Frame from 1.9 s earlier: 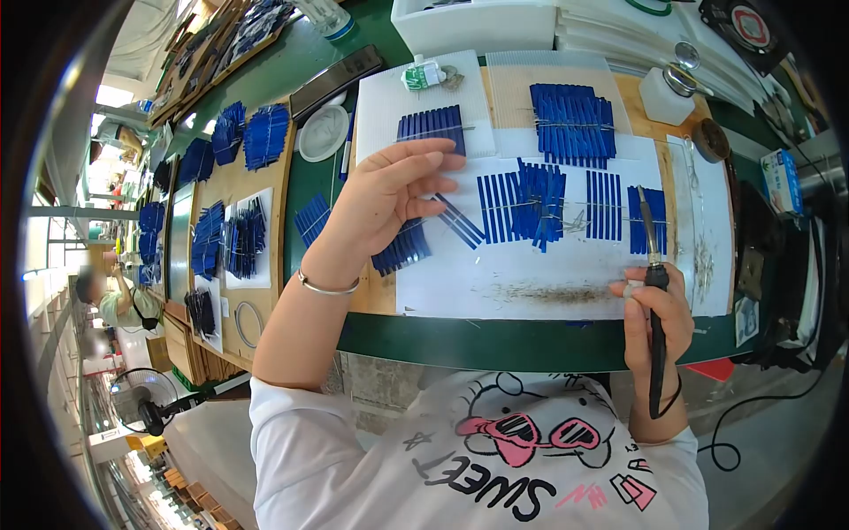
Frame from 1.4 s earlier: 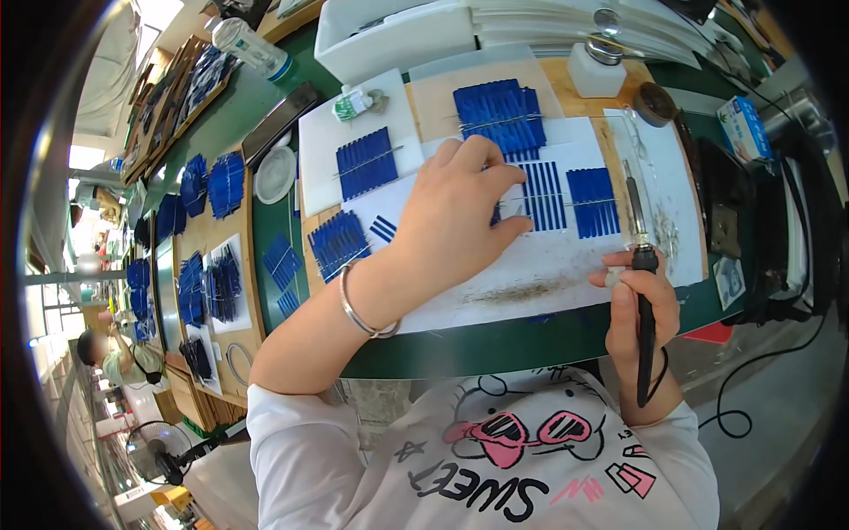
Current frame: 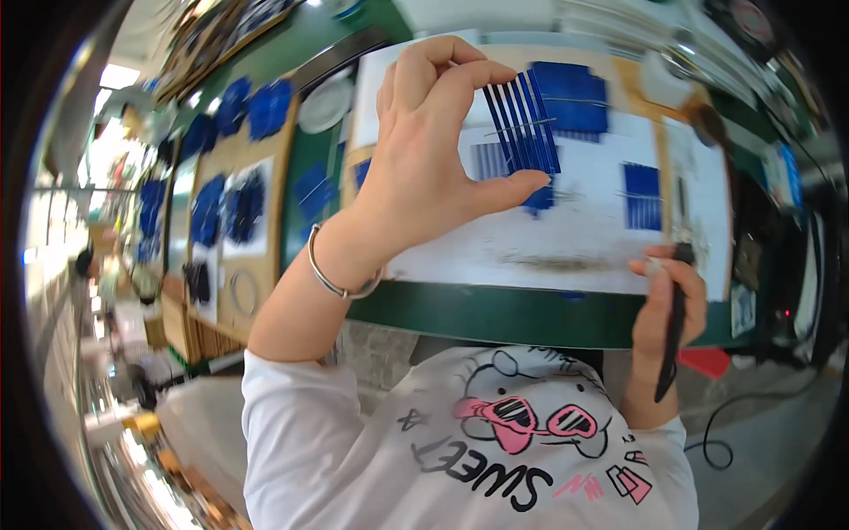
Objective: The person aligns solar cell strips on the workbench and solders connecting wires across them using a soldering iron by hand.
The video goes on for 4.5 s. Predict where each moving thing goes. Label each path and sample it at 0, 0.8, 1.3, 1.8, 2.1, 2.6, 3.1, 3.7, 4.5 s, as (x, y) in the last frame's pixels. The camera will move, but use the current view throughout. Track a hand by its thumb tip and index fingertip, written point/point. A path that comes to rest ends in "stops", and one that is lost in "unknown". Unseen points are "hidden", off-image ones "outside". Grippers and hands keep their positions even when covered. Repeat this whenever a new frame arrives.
blue solar cell strip string: (523, 127) (321, 281) (325, 279) (316, 258) (318, 258) (330, 247) stops
left hand: (510, 172)/(506, 80) (335, 308)/(307, 257) (334, 304)/(306, 255) (326, 285)/(297, 230) (326, 283)/(299, 215) (330, 280)/(316, 218) (325, 257)/(295, 211) (309, 304)/(292, 284) (557, 127)/(553, 76)
right hand: (656, 273)/(661, 258) (666, 263)/(667, 245) (667, 261)/(667, 242) (664, 260)/(666, 243) (663, 260)/(666, 242) (663, 259)/(665, 242) (665, 260)/(665, 242) (658, 271)/(660, 252) (648, 273)/(649, 259)

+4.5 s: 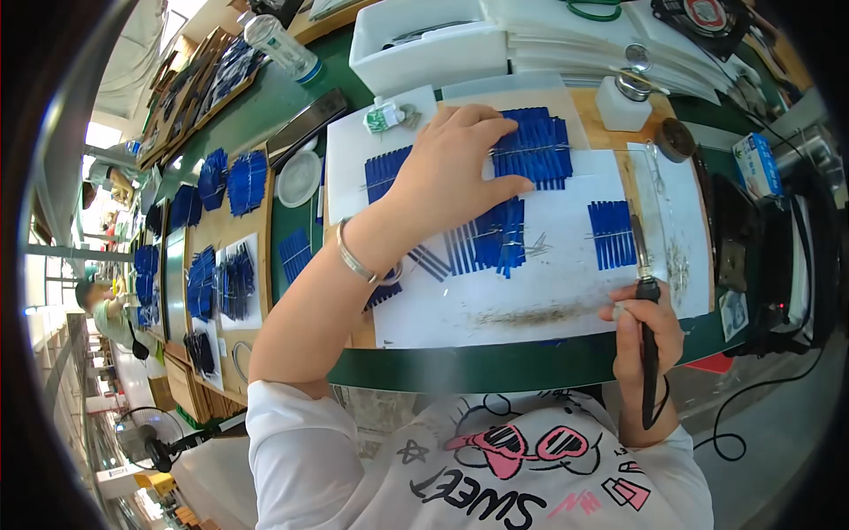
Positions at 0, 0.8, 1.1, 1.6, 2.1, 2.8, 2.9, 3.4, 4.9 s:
black-handled soldering iron: (647, 291) (649, 291) (602, 288) (580, 285) (584, 285) (592, 288) (593, 289) (588, 287) (562, 290)
blue solar cell strip string: (520, 150) (544, 270) (535, 309) (536, 310) stops
left hand: (517, 184)/(508, 129) (529, 307)/(547, 223) (522, 365)/(526, 304) (520, 354)/(532, 319) (528, 351)/(544, 319) (528, 355)/(545, 320) (528, 354)/(545, 319) (511, 356)/(514, 312) (509, 362)/(506, 316)
right hand: (624, 313)/(623, 299) (622, 312)/(623, 298) (556, 353)/(580, 309) (534, 352)/(558, 305) (545, 349)/(560, 299) (541, 362)/(566, 303) (541, 361)/(566, 302) (540, 357)/(564, 301) (521, 359)/(536, 307)

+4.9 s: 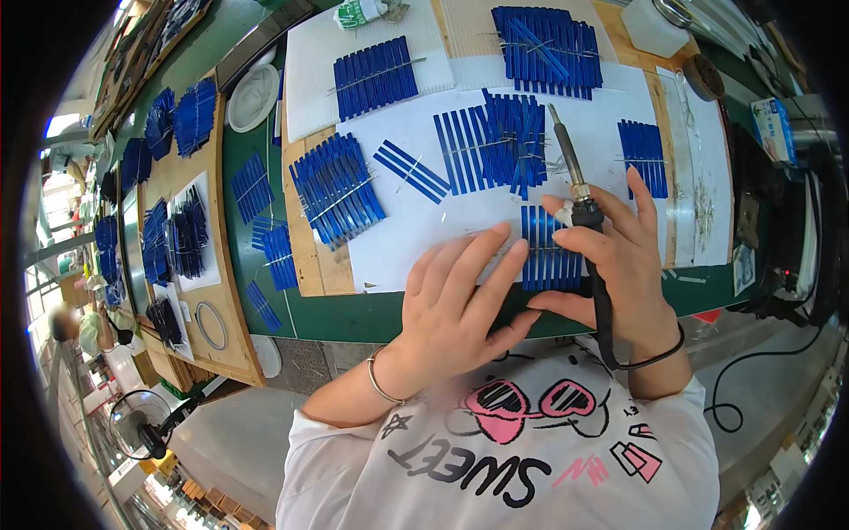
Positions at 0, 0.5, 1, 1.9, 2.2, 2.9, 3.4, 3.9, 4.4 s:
black-handled soldering iron: (588, 217) (586, 215) (660, 269) (618, 302) (619, 302) (617, 301) (616, 300) (617, 299) (657, 244)
left hand: (516, 302)/(518, 246) (519, 296)/(525, 248) (507, 304)/(522, 263) (510, 299)/(532, 266) unknown
right hand: (534, 300)/(560, 237) (546, 288)/(559, 237) (616, 333)/(634, 279) (618, 320)/(627, 303) (623, 312)/(624, 305) (620, 321)/(627, 305) (619, 318)/(627, 304) (619, 319)/(628, 303) (642, 316)/(661, 250)

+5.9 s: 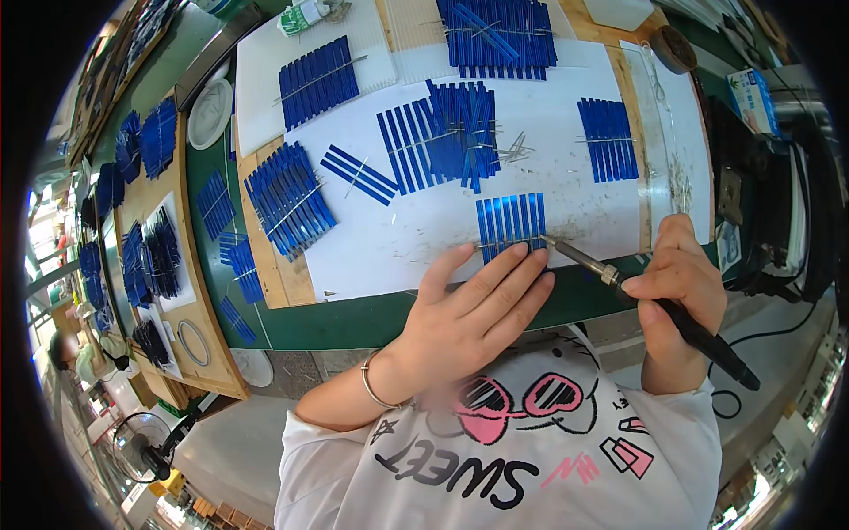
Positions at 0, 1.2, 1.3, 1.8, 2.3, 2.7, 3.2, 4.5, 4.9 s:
black-handled soldering iron: (629, 288) (656, 233) (636, 213) (639, 198) (560, 207) (566, 206) (712, 194) (701, 189) (594, 245)
blue solar cell strip string: (512, 237) (487, 250) (487, 250) (487, 250) (501, 250) (502, 248) (527, 240) (606, 139) (606, 139)
two-strip blue solar cell piece: (487, 30) (487, 30) (487, 30) (487, 30) (487, 30) (487, 30) (487, 30) (494, 48) (515, 239)
left hand: (513, 305)/(539, 276) (533, 335)/(557, 308) (543, 323)/(572, 286) (480, 312)/(474, 220) (498, 299)/(507, 233) (496, 304)/(509, 243) (526, 282)/(527, 192) (501, 102)/(461, 4) (506, 305)/(507, 232)
right hand: (626, 296)/(631, 289) (654, 280)/(651, 233) (634, 252)/(649, 210) (613, 233)/(638, 195) (518, 297)/(536, 233) (521, 304)/(544, 230) (674, 230)/(695, 194) (672, 220)/(683, 192) (571, 268)/(575, 260)

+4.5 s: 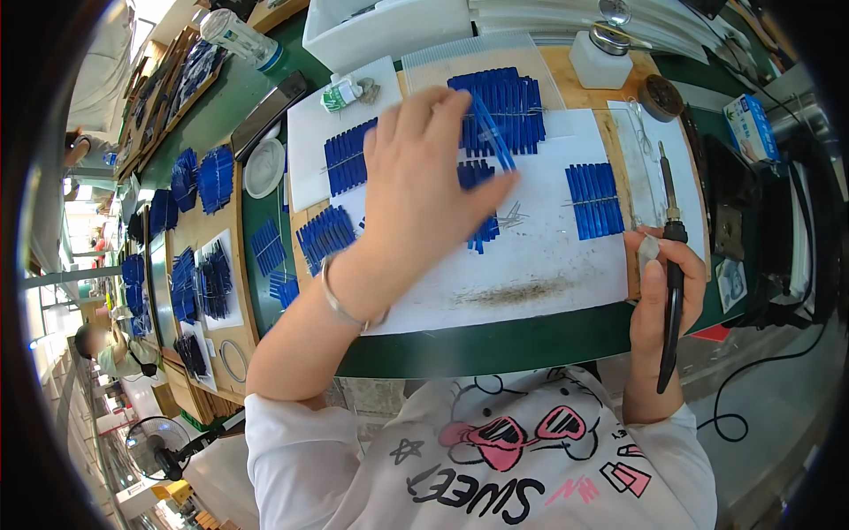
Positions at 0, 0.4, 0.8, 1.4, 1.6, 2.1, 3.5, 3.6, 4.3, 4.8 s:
black-handled soldering iron: (674, 235) (574, 293) (618, 289) (575, 341) (572, 341) (565, 351) (616, 251) (617, 251) (606, 250) (593, 262)
two-strip blue solar cell piece: (492, 130) (513, 291) (518, 287) stops
blue solar cell strip string: (427, 215) (427, 215) (427, 215) (427, 215) (427, 215) (427, 215) (427, 215) (427, 215) (436, 233) (469, 307)
left hand: (496, 178)/(459, 100) (506, 346)/(504, 284) (501, 343)/(514, 306) (498, 342)/(512, 311) (498, 341)/(512, 310) (496, 340)/(512, 312) (451, 271)/(432, 209) (441, 255)/(416, 191) (442, 274)/(416, 204) (466, 359)/(450, 305)
right hand: (647, 266)/(657, 240) (558, 313)/(555, 306) (619, 338)/(614, 297) (587, 345)/(577, 343) (584, 352)/(571, 345) (578, 363)/(563, 351) (597, 286)/(596, 260) (601, 285)/(598, 263) (588, 287)/(590, 256) (552, 311)/(567, 286)

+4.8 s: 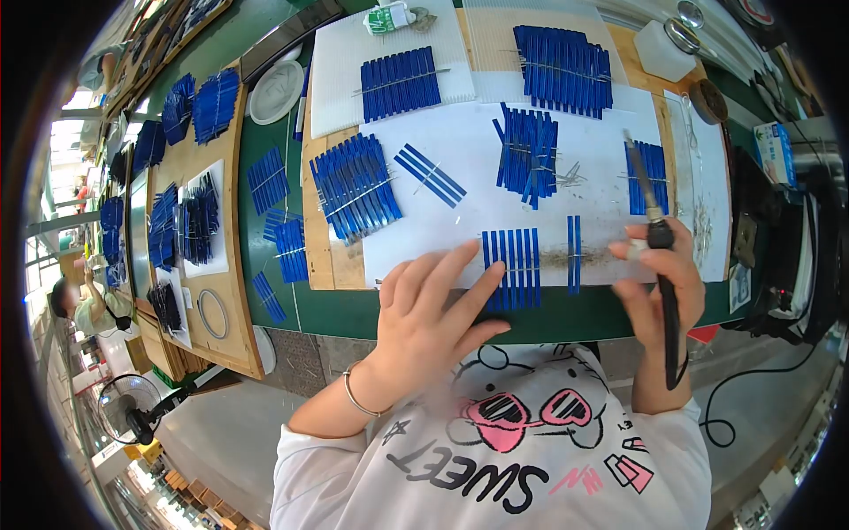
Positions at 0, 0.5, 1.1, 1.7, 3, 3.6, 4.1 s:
black-handled soldering iron: (659, 237) (583, 232) (601, 227) (609, 227) (611, 224) (641, 316) (635, 316)
blue solar cell strip string: (512, 268) (527, 260) (527, 260) (547, 258) stops
left hand: (500, 326)/(496, 263) (527, 310)/(535, 263) (523, 315)/(533, 259) (530, 305)/(538, 221) (536, 323)/(568, 271) stops
right hand: (610, 282)/(632, 257) (541, 309)/(560, 253) (548, 312)/(579, 245) (564, 307)/(591, 248) (571, 294)/(593, 244) (631, 321)/(642, 320) (628, 325)/(630, 319)

